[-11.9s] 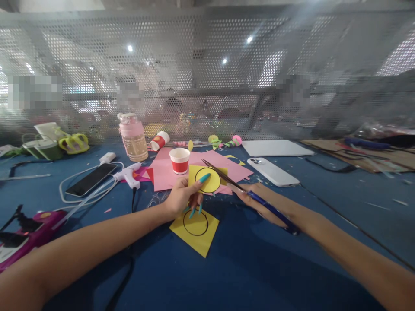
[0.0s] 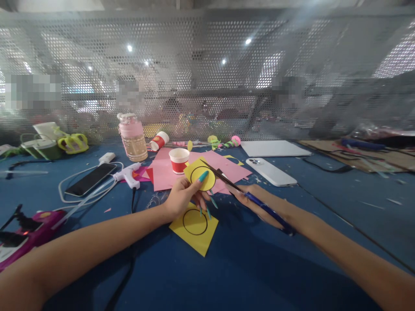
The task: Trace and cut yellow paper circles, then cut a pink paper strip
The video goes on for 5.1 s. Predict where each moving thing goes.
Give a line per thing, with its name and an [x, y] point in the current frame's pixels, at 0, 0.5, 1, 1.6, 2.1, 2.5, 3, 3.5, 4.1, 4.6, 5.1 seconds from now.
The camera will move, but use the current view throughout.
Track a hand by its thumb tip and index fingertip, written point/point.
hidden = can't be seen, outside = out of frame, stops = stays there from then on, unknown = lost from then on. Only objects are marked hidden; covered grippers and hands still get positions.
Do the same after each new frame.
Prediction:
left hand: [210, 179]/[206, 195] [210, 179]/[204, 193] [210, 181]/[203, 194] [210, 180]/[205, 193] [210, 178]/[205, 191] [210, 177]/[204, 190] [209, 176]/[204, 189] [208, 179]/[201, 192] [209, 179]/[202, 191] [210, 179]/[204, 186] [211, 181]/[206, 191]

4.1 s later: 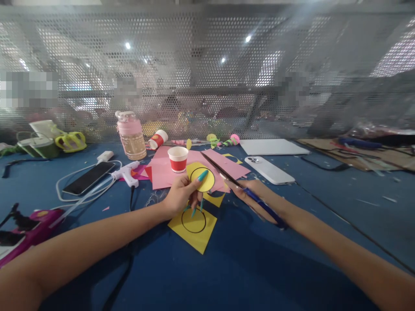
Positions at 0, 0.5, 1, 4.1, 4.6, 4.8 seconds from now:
left hand: [207, 177]/[201, 189] [209, 178]/[203, 185] [210, 179]/[205, 189] [204, 178]/[211, 196] [205, 179]/[210, 196] [210, 179]/[207, 190]

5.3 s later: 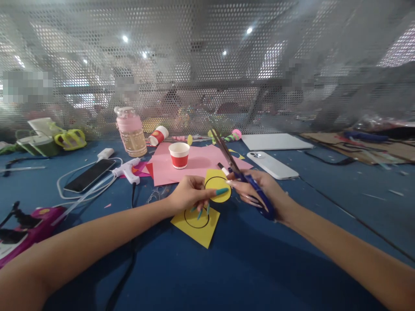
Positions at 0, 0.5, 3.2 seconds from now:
blue-handled scissors: [243, 178] [243, 175] [246, 192]
yellow paper with traced circle: [217, 187] [214, 175] [205, 170]
left hand: [224, 192]/[214, 195] [221, 182]/[213, 190] [212, 175]/[214, 197]
right hand: [226, 185]/[233, 180] [230, 176]/[230, 179] [227, 193]/[220, 186]

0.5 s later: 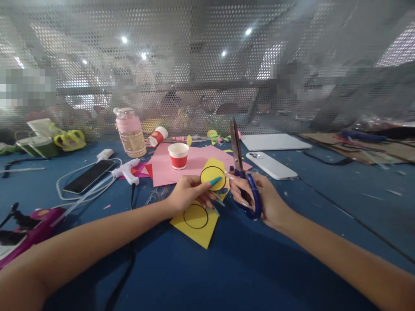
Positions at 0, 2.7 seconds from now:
blue-handled scissors: [242, 175] [245, 193]
yellow paper with traced circle: [213, 176] [204, 171]
left hand: [220, 183]/[212, 190] [210, 176]/[213, 198]
right hand: [228, 177]/[229, 180] [226, 194]/[219, 187]

